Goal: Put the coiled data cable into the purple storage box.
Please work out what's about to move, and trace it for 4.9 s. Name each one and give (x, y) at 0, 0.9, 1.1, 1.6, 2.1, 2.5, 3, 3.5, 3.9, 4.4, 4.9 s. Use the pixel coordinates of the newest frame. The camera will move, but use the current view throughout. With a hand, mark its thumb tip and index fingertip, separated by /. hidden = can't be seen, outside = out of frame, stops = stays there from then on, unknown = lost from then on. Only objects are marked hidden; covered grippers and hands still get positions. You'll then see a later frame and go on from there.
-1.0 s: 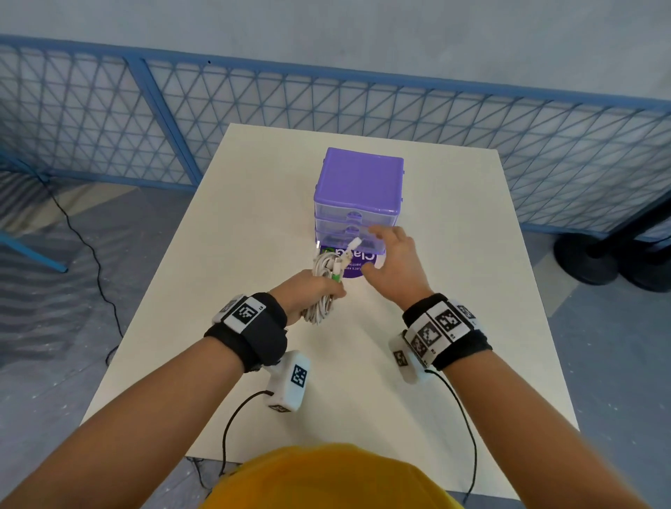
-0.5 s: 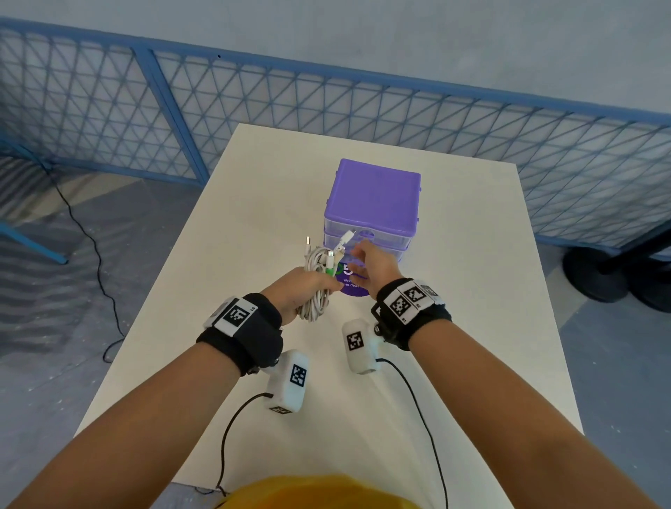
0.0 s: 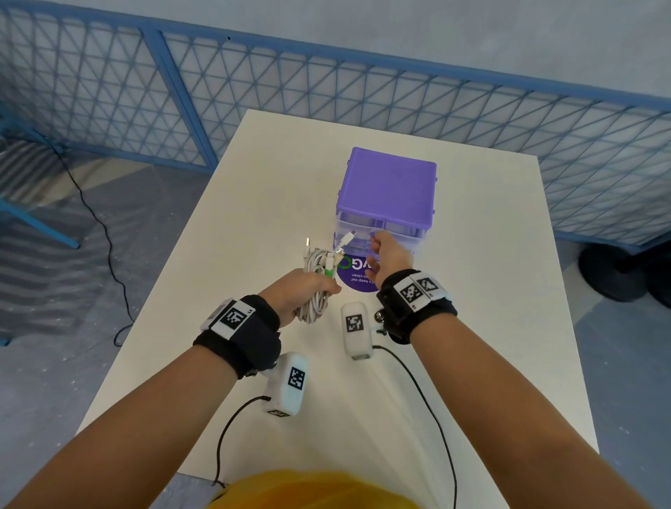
coiled white data cable: (317, 279) (377, 225) (370, 237) (370, 254) (381, 226) (378, 225) (381, 226) (381, 235) (386, 233) (376, 229) (376, 229)
clear plastic drawer of the purple box: (379, 231) (386, 258) (386, 252) (386, 252) (386, 252) (386, 252) (386, 252) (386, 252) (382, 242) (376, 241) (381, 233)
left hand: (338, 290)/(334, 292) (380, 250)/(372, 247) (371, 257)/(367, 256) (369, 259)/(370, 257) (376, 234)/(372, 237) (404, 234)/(358, 200) (399, 232)/(352, 217) (389, 244)/(354, 211) (386, 234)/(370, 220) (359, 243)/(359, 265) (373, 223)/(382, 240)
right hand: (370, 235)/(366, 238) (408, 264)/(426, 243) (431, 218)/(444, 197) (409, 204)/(422, 180) (406, 207)/(419, 180) (408, 205)/(418, 179) (410, 209)/(430, 181) (411, 208)/(438, 183) (407, 207)/(430, 179) stops

